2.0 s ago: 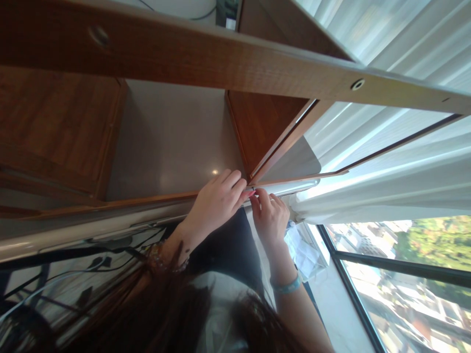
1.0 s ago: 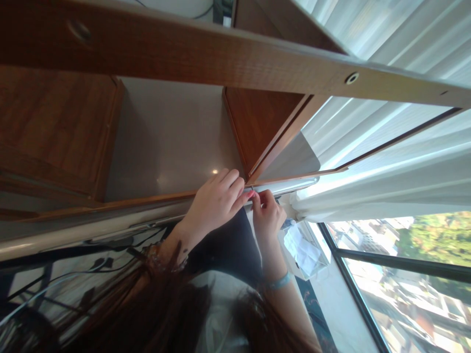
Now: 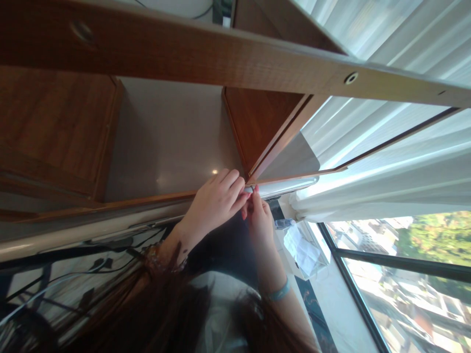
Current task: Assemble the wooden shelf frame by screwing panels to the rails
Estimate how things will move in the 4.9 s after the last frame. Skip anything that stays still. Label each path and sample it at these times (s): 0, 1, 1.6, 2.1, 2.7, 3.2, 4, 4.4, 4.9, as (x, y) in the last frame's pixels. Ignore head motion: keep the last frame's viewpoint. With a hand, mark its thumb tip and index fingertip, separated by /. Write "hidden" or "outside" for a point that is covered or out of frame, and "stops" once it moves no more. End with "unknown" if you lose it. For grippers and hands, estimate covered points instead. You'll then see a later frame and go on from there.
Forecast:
small metal hex key: (252, 189) (252, 191) (260, 189) (258, 190) (250, 189) (248, 192) (254, 188) (264, 185) (262, 189)
right hand: (256, 190)/(247, 217) (251, 196)/(253, 192) (256, 186)/(253, 195) (252, 189)/(262, 195) (253, 191)/(253, 204) (257, 185)/(249, 213) (258, 192)/(254, 195) (257, 187)/(253, 200) (252, 187)/(261, 188)

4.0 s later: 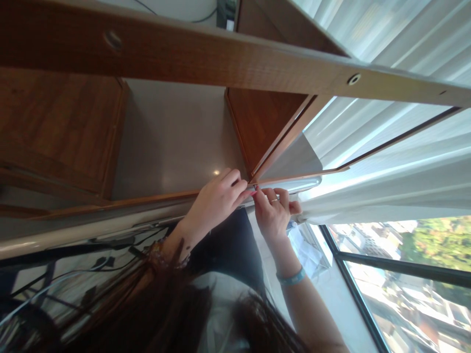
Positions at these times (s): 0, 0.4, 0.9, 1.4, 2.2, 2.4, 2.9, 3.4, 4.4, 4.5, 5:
small metal hex key: (256, 188) (266, 186) (264, 190) (261, 190) (255, 191) stops
right hand: (260, 193)/(257, 196) (259, 188)/(255, 201) (254, 188)/(263, 188) (253, 189)/(265, 194) (258, 196)/(257, 197) (257, 197)/(255, 201) (256, 190)/(253, 205) (257, 194)/(253, 195) (257, 190)/(254, 195) (256, 190)/(253, 193) (260, 190)/(250, 200)

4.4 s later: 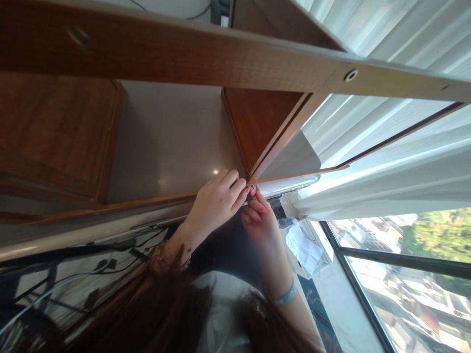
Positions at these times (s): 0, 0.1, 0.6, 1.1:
small metal hex key: (252, 190) (253, 190) (254, 191) (262, 195)
right hand: (256, 189)/(253, 194) (255, 189)/(252, 193) (259, 189)/(249, 199) (270, 194)/(255, 200)

